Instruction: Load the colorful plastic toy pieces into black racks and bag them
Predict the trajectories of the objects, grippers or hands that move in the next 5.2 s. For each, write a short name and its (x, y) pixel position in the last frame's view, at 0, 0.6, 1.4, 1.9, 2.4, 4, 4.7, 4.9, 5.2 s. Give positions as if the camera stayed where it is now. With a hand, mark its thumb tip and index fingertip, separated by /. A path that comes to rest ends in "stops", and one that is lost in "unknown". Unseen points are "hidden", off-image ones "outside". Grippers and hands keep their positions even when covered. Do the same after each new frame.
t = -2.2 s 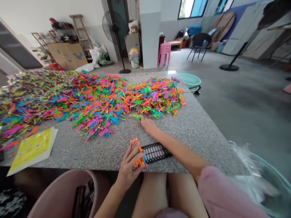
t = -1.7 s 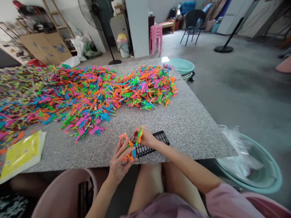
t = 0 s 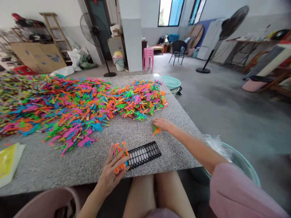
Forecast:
orange and green toy gun: (156, 130) (135, 158) hidden hidden hidden hidden hidden hidden hidden
blue and green toy gun: hidden hidden hidden (132, 142) (128, 149) hidden hidden hidden hidden
blue and orange toy gun: hidden hidden hidden hidden hidden (142, 157) (131, 156) hidden hidden
left hand: (125, 163)/(129, 156) (126, 164)/(130, 153) (130, 164)/(130, 156) (129, 165)/(129, 158) (129, 164)/(130, 158) (130, 162)/(130, 157) stops
right hand: (158, 123)/(157, 125) (133, 165)/(132, 164) (145, 112)/(142, 112) (130, 151)/(130, 148) (130, 148)/(126, 145) (136, 161)/(137, 157) (134, 167)/(131, 160) (139, 153)/(136, 147) (156, 131)/(155, 127)

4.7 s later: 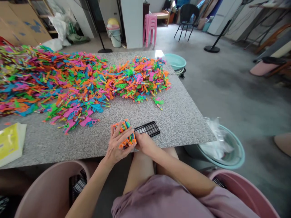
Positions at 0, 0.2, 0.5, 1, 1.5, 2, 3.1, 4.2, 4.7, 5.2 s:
pink and green toy gun: (158, 102) (158, 102) (158, 107) (148, 116) (133, 127) hidden hidden hidden hidden hidden
blue and green toy gun: hidden hidden hidden hidden hidden hidden (143, 134) (135, 137) (135, 135) (135, 139)
orange and green toy gun: hidden hidden hidden hidden hidden hidden (143, 102) (149, 110) (146, 120) (135, 126)
right hand: (135, 146)/(133, 140) (140, 135)/(137, 129) (157, 114)/(156, 111) (145, 126)/(144, 126) (129, 132)/(127, 130) (144, 104)/(138, 98) (138, 143)/(137, 143) (145, 119)/(144, 117) (136, 128)/(135, 125) (131, 129)/(129, 127)

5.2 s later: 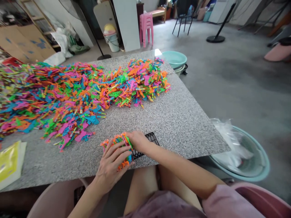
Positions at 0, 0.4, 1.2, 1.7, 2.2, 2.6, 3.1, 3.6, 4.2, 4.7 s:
black plastic rack: (138, 147) (136, 148) (134, 151) (134, 151) (133, 151) (135, 148) (136, 152) (136, 151) (136, 157) (136, 157)
pink and blue toy gun: hidden hidden (144, 140) (143, 145) (144, 147) (135, 150) hidden hidden hidden hidden
left hand: (130, 161)/(133, 155) (130, 160)/(133, 149) (133, 160)/(134, 149) (133, 160)/(134, 151) (134, 160)/(134, 148) (134, 159)/(134, 147) (132, 158)/(136, 149) (132, 159)/(136, 150) (130, 165)/(134, 155) (129, 168)/(134, 156)
right hand: (128, 142)/(126, 139) (128, 144)/(125, 141) (141, 146)/(144, 142) (138, 156)/(140, 154) (140, 157)/(143, 157) (137, 157)/(135, 154) (136, 105)/(129, 93) (132, 99)/(127, 96) (164, 112)/(157, 110) (172, 115)/(169, 115)

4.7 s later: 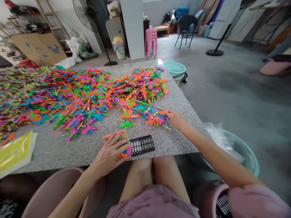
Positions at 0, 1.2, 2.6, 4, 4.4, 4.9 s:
orange and pink toy gun: (164, 113) (139, 149) hidden hidden hidden hidden
pink and green toy gun: hidden hidden hidden (158, 127) (146, 139) (135, 147)
right hand: (168, 116)/(166, 116) (136, 155)/(136, 153) (143, 144)/(142, 143) (159, 135)/(161, 134) (141, 151)/(142, 149) (137, 153)/(135, 149)

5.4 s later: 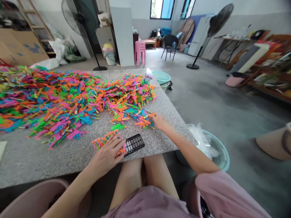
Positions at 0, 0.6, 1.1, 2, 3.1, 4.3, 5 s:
blue and orange toy gun: (151, 122) (139, 135) (121, 137) hidden hidden hidden hidden
pink and green toy gun: hidden hidden hidden hidden hidden (143, 123) (149, 125)
right hand: (156, 121)/(152, 118) (134, 142)/(132, 139) (122, 140)/(120, 138) (145, 130)/(146, 129) (149, 124)/(144, 122) (122, 141)/(120, 138) (151, 137)/(150, 134)

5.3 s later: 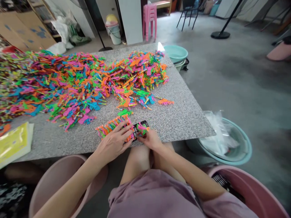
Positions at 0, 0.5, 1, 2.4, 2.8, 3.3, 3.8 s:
black plastic rack: (130, 133) (129, 132) (128, 133) (125, 138) stops
pink and green toy gun: (142, 128) (134, 133) hidden hidden hidden hidden hidden
left hand: (132, 139)/(135, 134) (134, 139)/(136, 128) (131, 136)/(135, 129) (127, 141)/(132, 133) stops
right hand: (138, 138)/(137, 136) (137, 138)/(134, 132) (151, 95)/(149, 97) (134, 128)/(131, 125) (133, 129)/(131, 128) (144, 116)/(141, 112) (165, 110)/(161, 109)

